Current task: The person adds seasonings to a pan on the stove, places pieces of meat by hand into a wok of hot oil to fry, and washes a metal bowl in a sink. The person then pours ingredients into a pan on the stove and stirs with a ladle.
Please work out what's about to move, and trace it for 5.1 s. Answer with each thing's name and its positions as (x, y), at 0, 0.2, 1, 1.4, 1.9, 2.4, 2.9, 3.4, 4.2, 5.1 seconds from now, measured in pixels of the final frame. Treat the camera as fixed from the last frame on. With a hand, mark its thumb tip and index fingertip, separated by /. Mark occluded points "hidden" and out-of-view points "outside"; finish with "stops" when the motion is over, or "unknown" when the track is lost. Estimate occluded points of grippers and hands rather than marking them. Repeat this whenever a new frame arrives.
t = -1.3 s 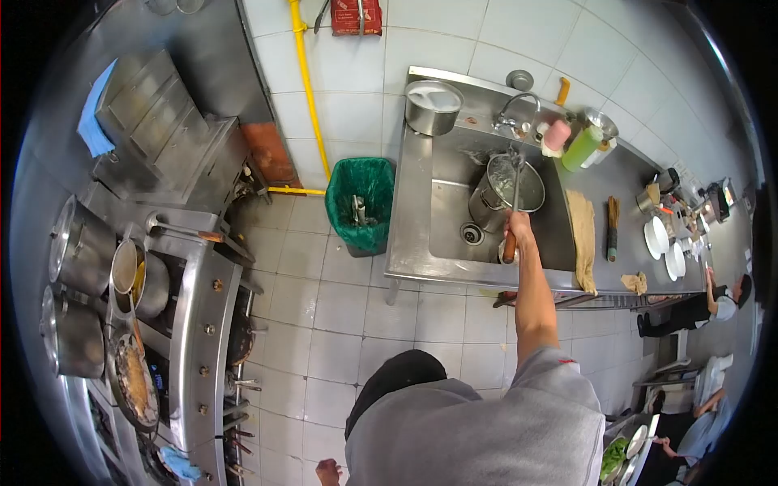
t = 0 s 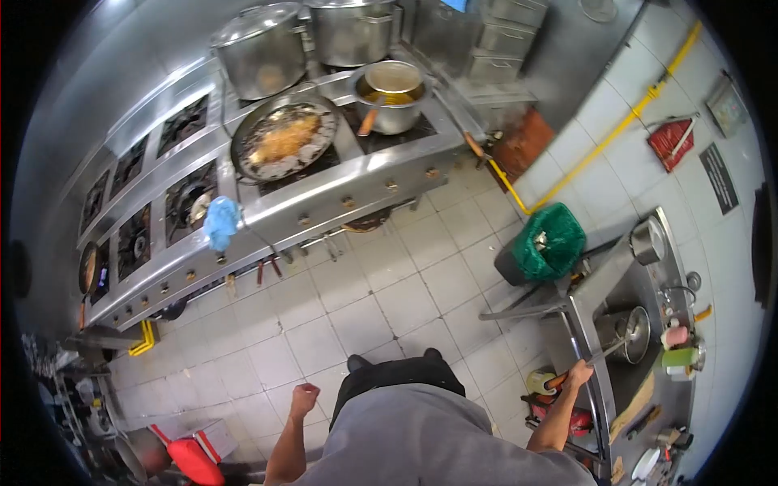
metal ladle with wooden handle: (604, 352) (561, 323) (247, 377) (254, 402) (244, 386) (247, 391) (257, 400) (257, 409) (280, 392) (283, 416)
mesh strainer with wooden handle: (390, 83) (390, 83) (390, 83) (383, 69) (319, 126) (297, 131) (279, 119) (269, 137) (333, 83) (391, 82)
golden battered meat: (286, 139) (286, 139) (286, 139) (286, 139) (286, 139) (274, 136) (261, 146) (260, 148) (269, 146) (269, 146)
left hand: (317, 387)/(316, 389) (320, 366)/(319, 365) (261, 373)/(258, 381) (262, 395)/(260, 399) (254, 389)/(254, 391) (260, 402)/(260, 405) (269, 407)/(269, 410) (268, 416)/(267, 420) (296, 403)/(295, 408) (296, 419)/(295, 423)
right hand: (584, 356)/(585, 355) (541, 318)/(544, 321) (372, 153)/(351, 164) (360, 118)/(357, 123) (334, 149)/(337, 149) (303, 172)/(306, 171) (303, 162)/(304, 150) (300, 162)/(298, 152) (374, 130)/(364, 130) (366, 225)/(365, 232)

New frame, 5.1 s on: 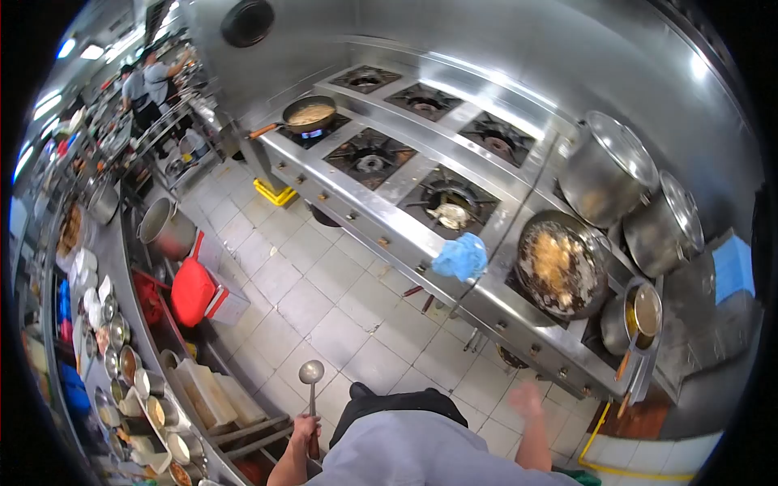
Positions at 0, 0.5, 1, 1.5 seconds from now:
metal ladle with wooden handle: (312, 401) (263, 334) (249, 214) (253, 180)
left hand: (319, 416)/(312, 413) (273, 360)/(267, 354) (215, 311)/(218, 311) (245, 323)/(244, 328)
right hand: (528, 384)/(520, 384) (377, 361)/(390, 356) (258, 237)/(258, 241) (260, 206)/(265, 208)

